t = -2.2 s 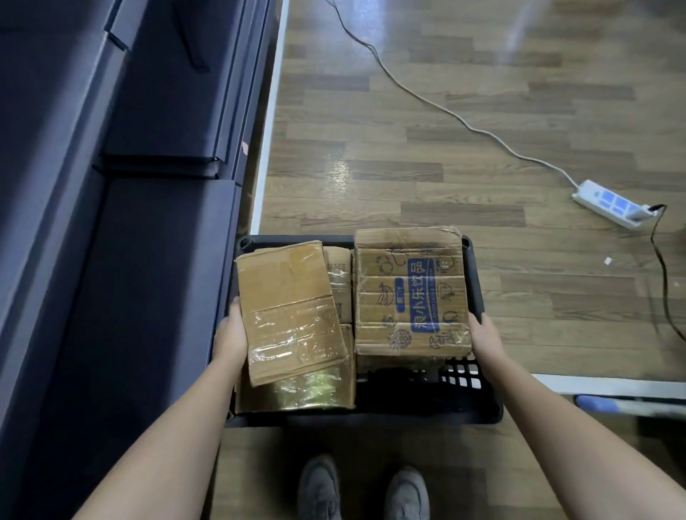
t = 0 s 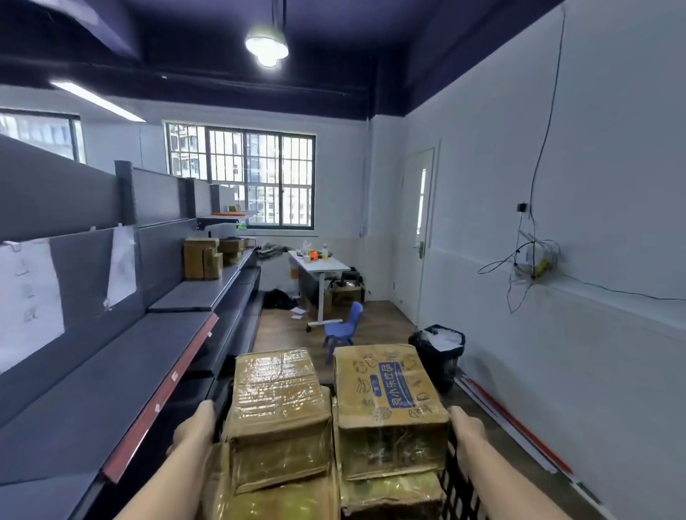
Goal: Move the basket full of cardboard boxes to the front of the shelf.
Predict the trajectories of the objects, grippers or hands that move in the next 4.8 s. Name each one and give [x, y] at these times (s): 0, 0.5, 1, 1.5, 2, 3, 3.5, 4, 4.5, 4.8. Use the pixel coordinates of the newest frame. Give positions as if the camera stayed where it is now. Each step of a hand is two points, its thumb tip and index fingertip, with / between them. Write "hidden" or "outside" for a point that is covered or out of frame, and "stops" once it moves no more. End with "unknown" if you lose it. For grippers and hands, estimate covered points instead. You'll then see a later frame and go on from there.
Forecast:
black plastic basket: hidden hidden [309, 342] [309, 316] [312, 289] [306, 277] [297, 274] [291, 270] stops
cardboard box with blue print: hidden hidden [336, 295] [329, 284] [327, 264] [314, 258] [301, 256] [289, 254] [280, 255] [278, 258]
cardboard box with green tape and black lettering: hidden hidden [338, 342] [330, 320] [328, 293] [316, 279] [304, 275] [295, 270] [289, 269] [288, 271]
small taped cardboard box with white and yellow label: hidden hidden [280, 293] [288, 280] [295, 260] [290, 255] [280, 255] [273, 255] [268, 259] [268, 263]
wide cardboard box with shiny yellow-green tape: hidden hidden [280, 324] [288, 301] [296, 277] [294, 267] [286, 266] [282, 264] [281, 267] [282, 270]

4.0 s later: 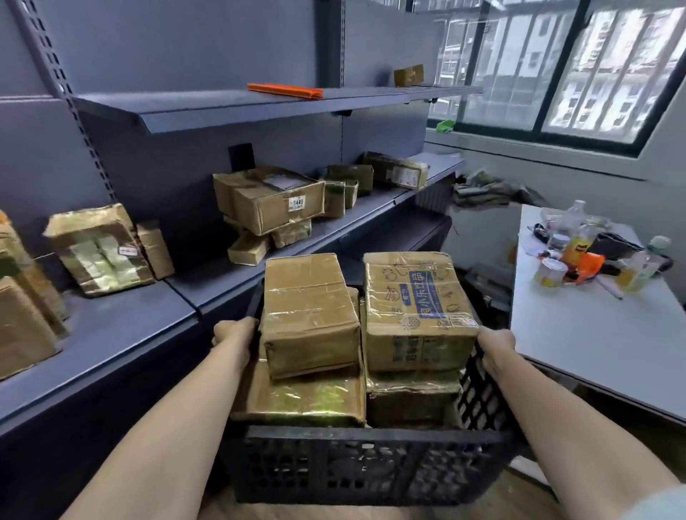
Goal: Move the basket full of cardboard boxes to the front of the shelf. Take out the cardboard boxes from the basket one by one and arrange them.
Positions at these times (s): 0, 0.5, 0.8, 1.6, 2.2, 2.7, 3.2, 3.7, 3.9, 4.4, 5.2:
black plastic basket: [367, 416] [358, 401] [350, 414] [351, 398] [341, 437] [336, 467] stops
cardboard box with blue print: [418, 308] [385, 291] [371, 303] [343, 307] [340, 358] [338, 399] [341, 414] stops
cardboard box with green tape and black lettering: [413, 390] [397, 364] [386, 374] [376, 356] [369, 403] [361, 439] [363, 450] [360, 449] stops
flat cardboard box with white label: hidden hidden hidden [382, 384] [374, 422] [367, 455] stops
small taped cardboard box with white and yellow label: [310, 313] [292, 319] [282, 340] [279, 373] [282, 425] [289, 463] [299, 471] stops
wide cardboard box with shiny yellow-green tape: [302, 397] [312, 394] [308, 416] [344, 416] [335, 466] [331, 503] [335, 507] [335, 503] stops
left hand: [256, 323]/[243, 330] [237, 346]/[228, 352] [227, 371]/[218, 380] [251, 407]/[243, 421] [258, 463]/[236, 479] [271, 497]/[254, 511] [284, 500]/[269, 512] [284, 502]/[270, 514] [285, 500]/[271, 511] [282, 499]/[265, 513] [312, 474]/[320, 477]
right hand: [472, 332]/[485, 341] [429, 304]/[435, 309] [413, 314]/[416, 317] [366, 306]/[370, 312] [365, 353]/[366, 357] [361, 391]/[362, 390] [361, 405]/[364, 402] [359, 406]/[360, 405] [359, 405]/[360, 403] [364, 408]/[365, 400] [365, 399]/[361, 394]

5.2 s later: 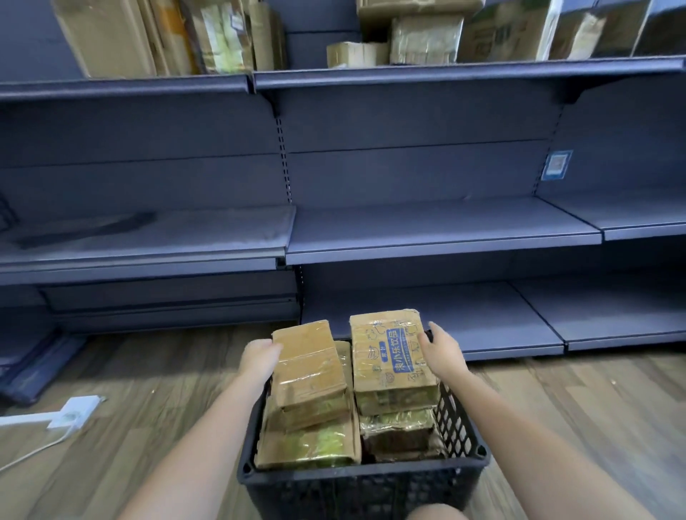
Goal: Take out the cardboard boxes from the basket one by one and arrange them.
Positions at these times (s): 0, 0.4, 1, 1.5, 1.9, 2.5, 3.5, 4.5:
cardboard box with blue print: [392, 358] [392, 358] [392, 352] [386, 298] [352, 230] [345, 216] [352, 224] [352, 224]
cardboard box with green tape and black lettering: [397, 427] [397, 427] [397, 427] [397, 427] [397, 427] [397, 427] [397, 427] [400, 379]
left hand: [279, 349]/[275, 350] [322, 340]/[321, 330] [390, 363]/[378, 353] [383, 319]/[360, 294] [348, 245]/[325, 220] [336, 216]/[318, 211] [389, 349]/[371, 330] [391, 411]/[370, 360]
right hand: [423, 332]/[425, 329] [423, 333]/[429, 321] [397, 387]/[417, 336] [393, 326]/[415, 286] [359, 245]/[380, 220] [355, 217]/[375, 206] [396, 338]/[409, 318] [417, 420]/[430, 387]

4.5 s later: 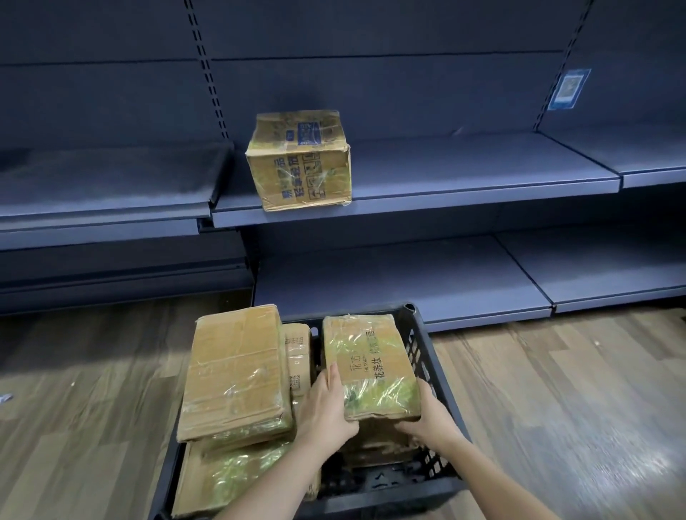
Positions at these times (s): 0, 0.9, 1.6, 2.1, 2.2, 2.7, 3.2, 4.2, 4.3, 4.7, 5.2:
cardboard box with green tape and black lettering: [370, 375] [343, 124] [306, 110] [303, 98] [303, 98] [296, 109] stops
flat cardboard box with white label: [379, 446] [379, 446] [379, 446] [379, 446] [379, 446] [379, 446] [379, 446] [369, 393] [370, 391] [385, 366] [386, 401]
left hand: [358, 419]/[332, 353] [313, 153]/[261, 73] [266, 87]/[237, 56] [250, 116]/[214, 48] [254, 125]/[214, 57] [316, 269]/[302, 232] [351, 373]/[336, 356] [364, 448]/[336, 422] [366, 439]/[338, 417] [368, 378]/[333, 338] [346, 355]/[337, 356]
right hand: [392, 427]/[408, 381] [389, 168]/[406, 118] [329, 96]/[348, 80] [316, 94]/[343, 85] [320, 108]/[342, 97] [364, 263]/[377, 230] [402, 359]/[407, 328] [391, 442]/[404, 422] [391, 434]/[405, 417] [416, 359]/[422, 342] [406, 366]/[415, 329]

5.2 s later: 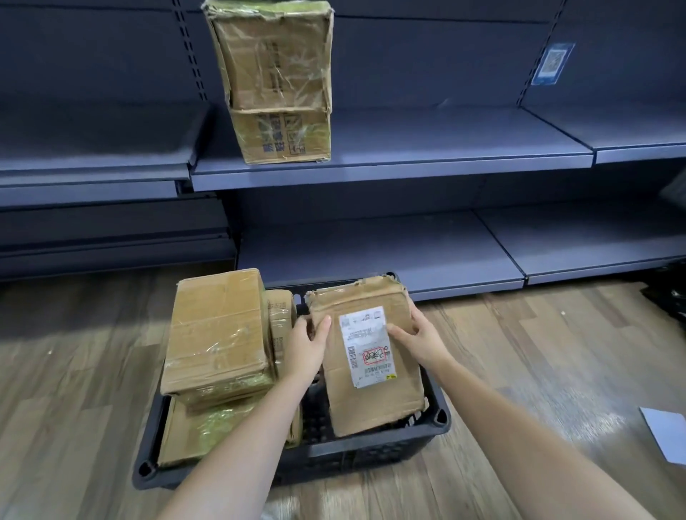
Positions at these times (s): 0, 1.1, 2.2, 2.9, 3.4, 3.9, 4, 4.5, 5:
flat cardboard box with white label: [364, 356] [360, 368] [357, 364] [356, 393] stops
small taped cardboard box with white and yellow label: [219, 335] [219, 335] [219, 335] [219, 335] [219, 335] [223, 326] [229, 321] [319, 306] [340, 311]
left hand: [328, 316]/[319, 319] [347, 375]/[334, 345] [343, 413]/[338, 360] [337, 326]/[336, 319] [228, 321]/[219, 304] [212, 354]/[187, 349] [215, 339]/[187, 332] [303, 319]/[286, 267] [311, 262]/[299, 273]
right hand: [385, 327]/[394, 293] [364, 371]/[377, 336] [368, 411]/[376, 348] [364, 317]/[359, 289] [277, 323]/[289, 285] [240, 377]/[251, 315] [244, 369]/[257, 309] [356, 275]/[358, 279] [360, 288]/[361, 267]

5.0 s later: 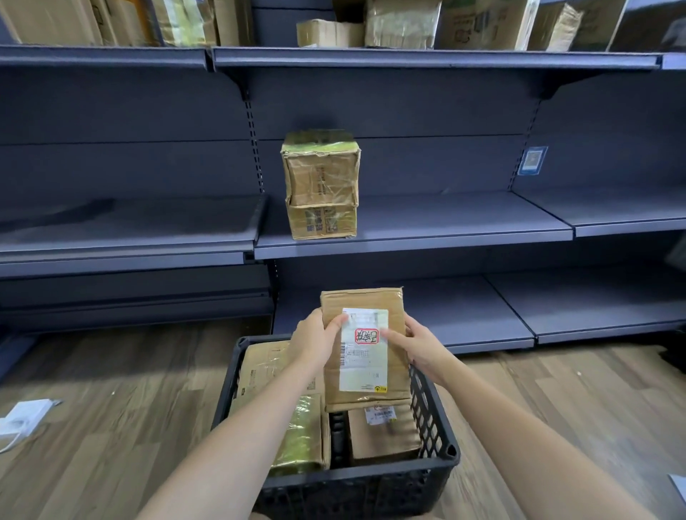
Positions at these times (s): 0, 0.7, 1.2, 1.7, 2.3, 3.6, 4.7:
small taped cardboard box with white and yellow label: [364, 347] [373, 364] [378, 357] [375, 344] [387, 371] [384, 382] [386, 388]
wide cardboard box with shiny yellow-green tape: [294, 431] [294, 431] [294, 431] [294, 431] [294, 431] [294, 431] [277, 419]
left hand: [344, 309]/[335, 318] [362, 359]/[353, 324] [354, 330]/[336, 306] [362, 346]/[353, 336] [369, 391]/[364, 359] [347, 388]/[344, 370] [244, 402]/[238, 404]
right hand: [379, 329]/[379, 314] [398, 332]/[414, 315] [401, 346]/[403, 341] [394, 366]/[410, 368] [409, 381]/[415, 375] [378, 392]/[384, 367] [311, 411]/[321, 413]

